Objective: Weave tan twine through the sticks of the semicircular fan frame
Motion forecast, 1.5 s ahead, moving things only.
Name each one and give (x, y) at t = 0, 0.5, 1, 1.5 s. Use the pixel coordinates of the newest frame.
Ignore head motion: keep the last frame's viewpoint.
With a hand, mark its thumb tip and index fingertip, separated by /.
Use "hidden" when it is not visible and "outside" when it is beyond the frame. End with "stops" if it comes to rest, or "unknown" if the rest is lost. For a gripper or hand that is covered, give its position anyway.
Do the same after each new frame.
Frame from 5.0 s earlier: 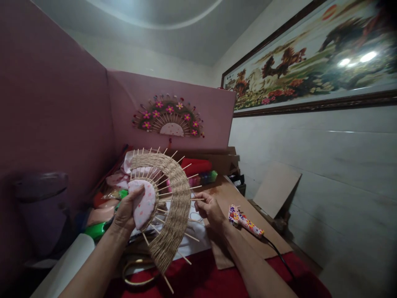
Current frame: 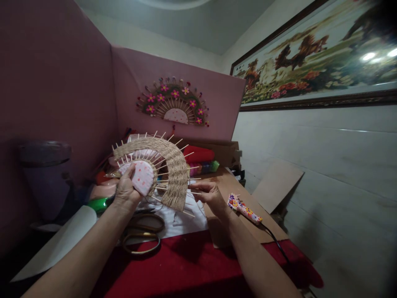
semicircular stick fan frame woven with tan twine: (153, 171) (148, 166) (144, 163) (142, 163)
left hand: (136, 165)/(139, 162) (132, 164)/(136, 161) (130, 163)/(133, 161) (128, 163)/(132, 161)
right hand: (193, 195)/(189, 187) (190, 192)/(187, 187) (190, 192)/(187, 189) (189, 200)/(185, 199)

